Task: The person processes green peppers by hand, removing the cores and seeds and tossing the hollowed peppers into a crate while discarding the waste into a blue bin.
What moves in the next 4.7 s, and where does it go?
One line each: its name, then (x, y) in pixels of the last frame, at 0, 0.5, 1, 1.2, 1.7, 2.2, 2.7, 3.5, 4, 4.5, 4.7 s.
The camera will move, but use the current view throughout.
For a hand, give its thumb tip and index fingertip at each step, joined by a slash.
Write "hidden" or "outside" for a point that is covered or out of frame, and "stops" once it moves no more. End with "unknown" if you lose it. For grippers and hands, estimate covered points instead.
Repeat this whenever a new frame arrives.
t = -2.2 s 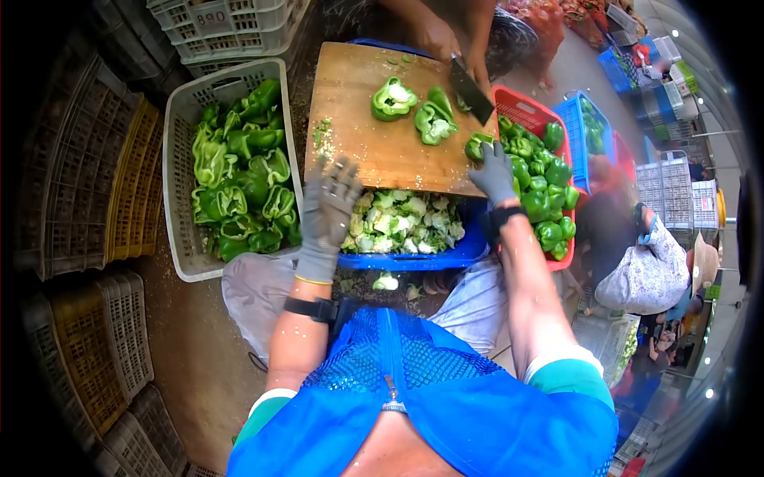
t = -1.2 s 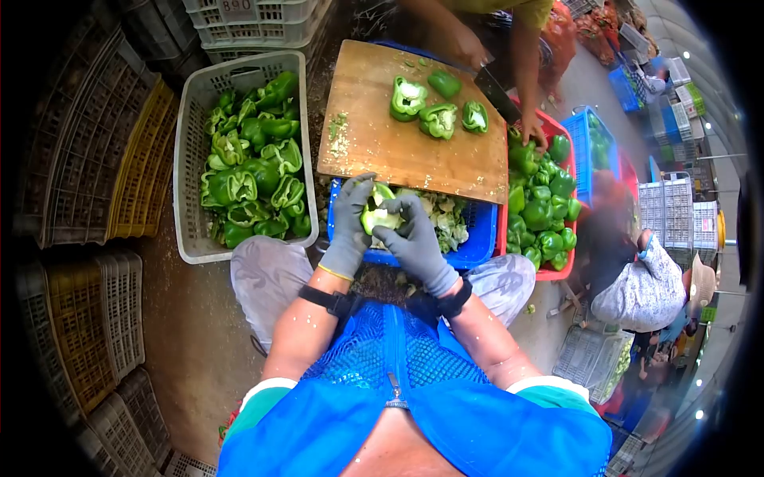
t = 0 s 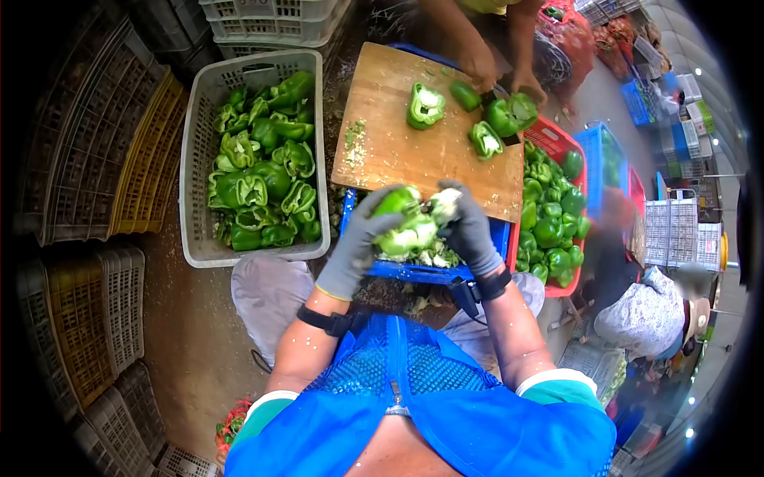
green pepper half: (425, 105) (420, 106) (389, 215) (391, 227) (279, 139) (279, 139) (279, 139) (279, 139) (279, 139) hidden hidden
green pepper piece: (485, 140) (485, 140) (485, 140) (485, 140) (472, 159) (381, 201) (233, 106) (233, 106) (233, 106) hidden hidden
green pepper half: hidden (459, 126) (459, 126) (459, 126) (459, 126) (459, 126) (422, 135) (286, 163) stops
green pepper half: hidden (487, 130) (487, 130) (487, 130) (487, 130) (487, 130) (487, 130) (411, 144) (398, 203) (322, 137) (272, 137)
left hand: (402, 219)/(400, 186) (375, 180)/(360, 157) (395, 199)/(396, 196) (393, 200)/(397, 199) (380, 180)/(385, 164) (363, 190)/(363, 170) (364, 177)/(376, 177) (379, 183)/(361, 161) (401, 211)/(391, 186) (302, 164)/(306, 139) (298, 164)/(306, 140)
right hand: (449, 199)/(442, 185) (412, 130)/(421, 119) (393, 253)/(394, 217) (395, 267)/(400, 234) (471, 154)/(483, 151) (456, 187)/(440, 189) (408, 151)/(416, 136) (411, 141)/(438, 127) (409, 205)/(415, 168) (409, 142)/(412, 114) (426, 126)/(429, 107)

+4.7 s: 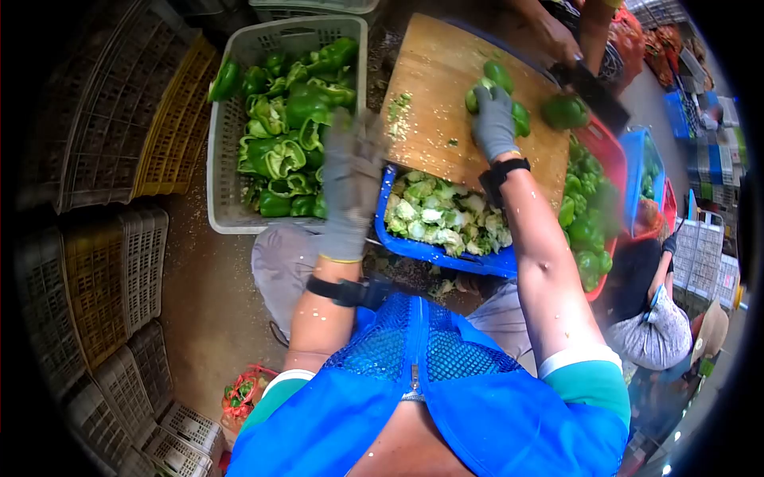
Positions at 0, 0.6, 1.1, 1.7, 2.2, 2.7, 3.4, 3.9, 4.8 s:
green pepper half: (480, 98) (441, 223) (451, 226) (251, 233) hidden hidden hidden hidden hidden
green pepper half: (518, 118) (518, 118) (518, 118) (518, 118) (518, 118) (518, 118) (518, 118) (518, 118) (442, 176)
green pepper half: hidden hidden (475, 120) (475, 120) (475, 120) (472, 117) (411, 183) hidden hidden
left hand: (338, 137)/(348, 111) (443, 205)/(449, 192) (464, 234)/(462, 203) (298, 226)/(237, 175) (344, 213)/(334, 204) (364, 180)/(371, 164) (407, 191)/(419, 161) (315, 102)/(318, 76) (345, 163)/(348, 140)
right hand: (475, 108)/(480, 88) (451, 239)/(448, 207) (448, 252)/(451, 231) (506, 192)/(495, 201) (490, 212)/(487, 203) (479, 125)/(485, 99) (437, 171)/(433, 160) (481, 184)/(488, 165) (473, 161)/(429, 156)

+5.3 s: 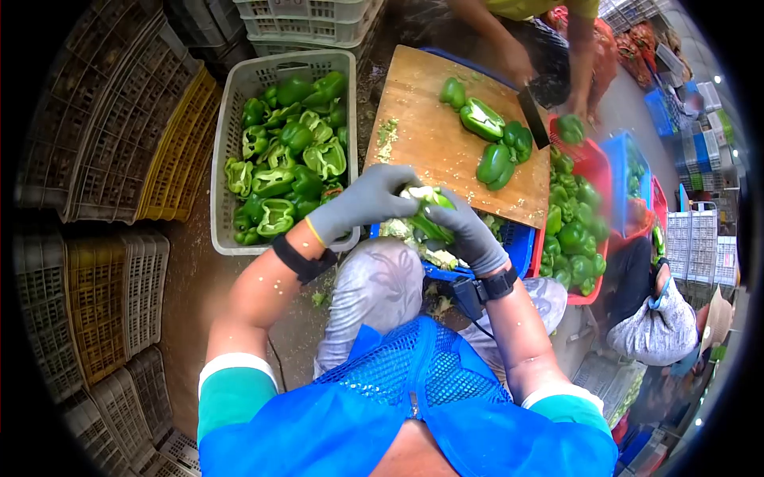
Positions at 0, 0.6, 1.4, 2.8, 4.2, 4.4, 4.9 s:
small green pepper piece: (452, 93) (452, 93) (452, 93) (421, 100) hidden hidden hidden
green pepper half: (481, 119) (475, 114) (256, 103) (259, 111) stops
green pepper half: hidden hidden hidden (482, 110) (465, 144) (394, 93) hidden
green pepper piece: hidden hidden hidden (477, 107) (477, 107) (477, 107) (410, 146)
left hand: (414, 197)/(411, 194) (403, 175)/(407, 180) (277, 102)/(276, 100) (422, 228)/(425, 186) (419, 213)/(420, 190) (414, 237)/(421, 199) (389, 143)/(416, 162)
right hand: (431, 205)/(419, 202) (456, 123)/(471, 116) (436, 128)/(446, 109) (449, 129)/(474, 102) (464, 144)/(455, 135) (432, 106)/(440, 85) (408, 155)/(412, 140)

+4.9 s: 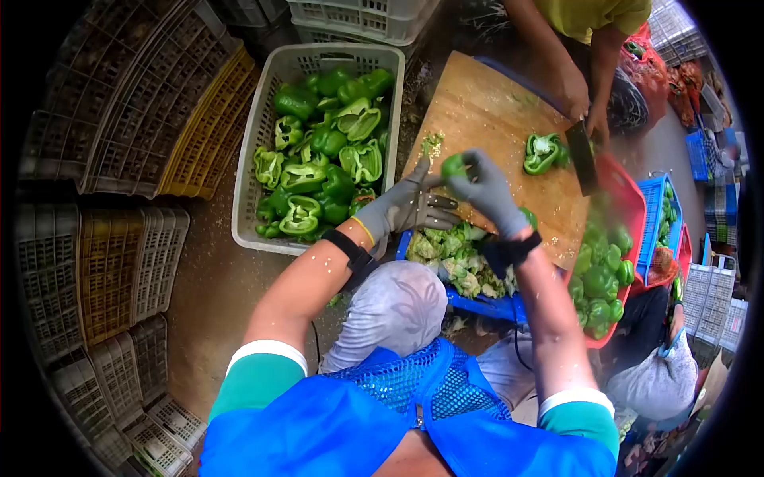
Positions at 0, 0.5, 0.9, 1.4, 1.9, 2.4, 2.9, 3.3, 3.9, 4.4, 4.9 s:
green pepper half: (525, 219) (525, 219) (518, 221) (505, 244) (478, 122) hidden hidden hidden hidden hidden hidden
green pepper piece: (455, 168) (432, 181) hidden hidden hidden hidden hidden hidden hidden hidden hidden
green pepper piece: (541, 153) (541, 153) (541, 153) (541, 153) (493, 182) (440, 213) (400, 149) hidden hidden hidden hidden
green pepper half: hidden (575, 179) (575, 179) (575, 179) (575, 179) (575, 179) (575, 179) (550, 178) (474, 191) (488, 195) (489, 218)
left hand: (432, 161)/(458, 186) (442, 188)/(439, 151) (447, 171)/(442, 144) (487, 228)/(494, 196) (453, 258)/(456, 215) (441, 168)/(460, 180) (408, 148)/(408, 127) (382, 160)/(379, 138) (473, 194)/(470, 168) (493, 207)/(483, 182) (488, 197)/(491, 189)
right hand: (451, 177)/(457, 160) (434, 233)/(445, 242) (505, 226)/(526, 207) (510, 240)/(498, 208) (533, 125)/(528, 121) (439, 225)/(438, 190) (458, 227)/(475, 212) (522, 154)/(528, 135) (487, 187)/(481, 181) (497, 204)/(496, 194) (518, 203)/(495, 192)

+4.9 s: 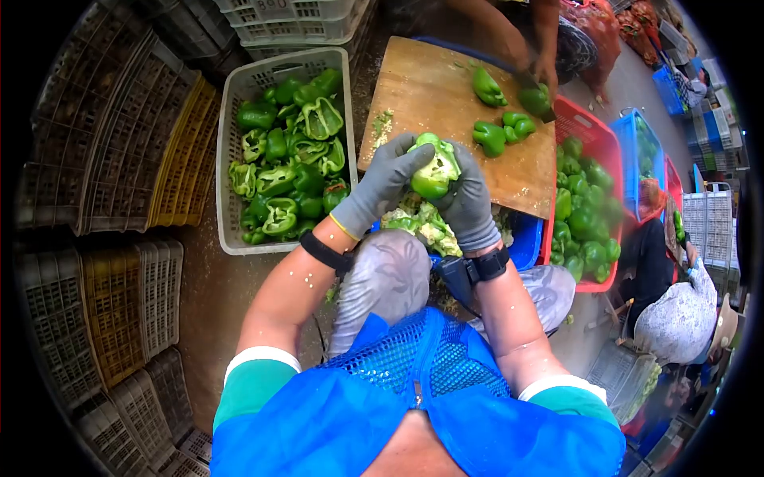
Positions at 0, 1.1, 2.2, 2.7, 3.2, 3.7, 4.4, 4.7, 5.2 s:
green pepper half: (433, 166) (454, 204) hidden hidden hidden hidden hidden hidden hidden
green pepper piece: (488, 137) (488, 137) (474, 140) (458, 173) (439, 174) (445, 179) (462, 182) (444, 198) (273, 87)
left hand: (429, 148)/(435, 143) (447, 207)/(442, 192) (419, 184)/(420, 177) (443, 191)/(459, 150) (444, 185)/(430, 155) (452, 174)/(454, 154) (451, 196)/(464, 168) (445, 210)/(464, 189) (285, 109)/(271, 104)
right hand: (461, 148)/(437, 144) (475, 181)/(453, 180) (466, 151)/(480, 129) (480, 158)/(457, 147) (469, 156)/(451, 156) (490, 159)/(464, 159) (453, 172)/(443, 168) (453, 202)/(446, 185) (465, 167)/(453, 142)

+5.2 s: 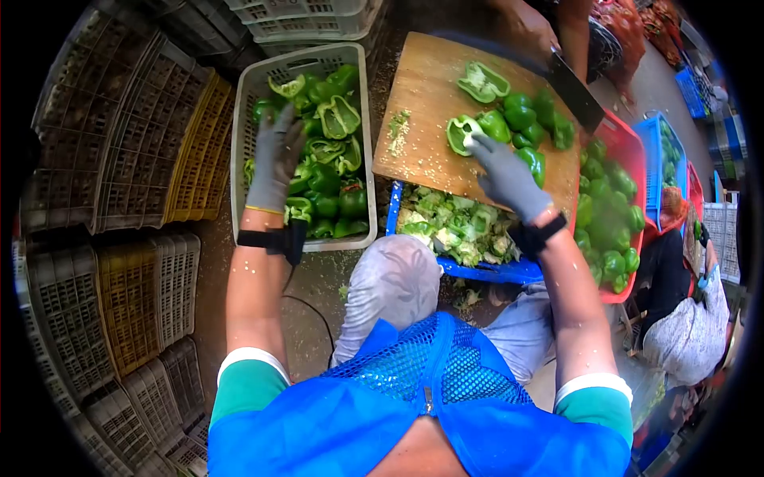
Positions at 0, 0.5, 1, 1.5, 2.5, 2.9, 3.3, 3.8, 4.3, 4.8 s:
green pepper half: (463, 134) (418, 191) hidden hidden hidden hidden hidden hidden hidden hidden
green pepper piece: (493, 126) (493, 126) (484, 123) (459, 165) (431, 137) hidden hidden hidden hidden hidden
green pepper half: (518, 111) (518, 111) (518, 111) (518, 111) (493, 152) (463, 152) (445, 189) (459, 147) (330, 117) (330, 117)
green pepper half: hidden (524, 135) (524, 135) (524, 135) (524, 135) (524, 135) (524, 135) (524, 135) (440, 138) (447, 172)
left hand: (296, 111)/(283, 105) (428, 158)/(438, 155) (337, 118)/(309, 103) (440, 165)/(444, 145) (437, 222)/(445, 193) (442, 161)/(440, 137) (444, 203)/(438, 159) (379, 156)/(382, 146) (446, 161)/(439, 131) (434, 187)/(439, 136)
right hand: (483, 174)/(471, 146) (408, 212)/(422, 186) (476, 137)/(488, 112) (459, 176)/(462, 149) (487, 150)/(494, 135) (475, 139)/(460, 128) (451, 178)/(445, 161) (492, 135)/(470, 126) (454, 134)/(453, 121) (447, 164)/(446, 154)

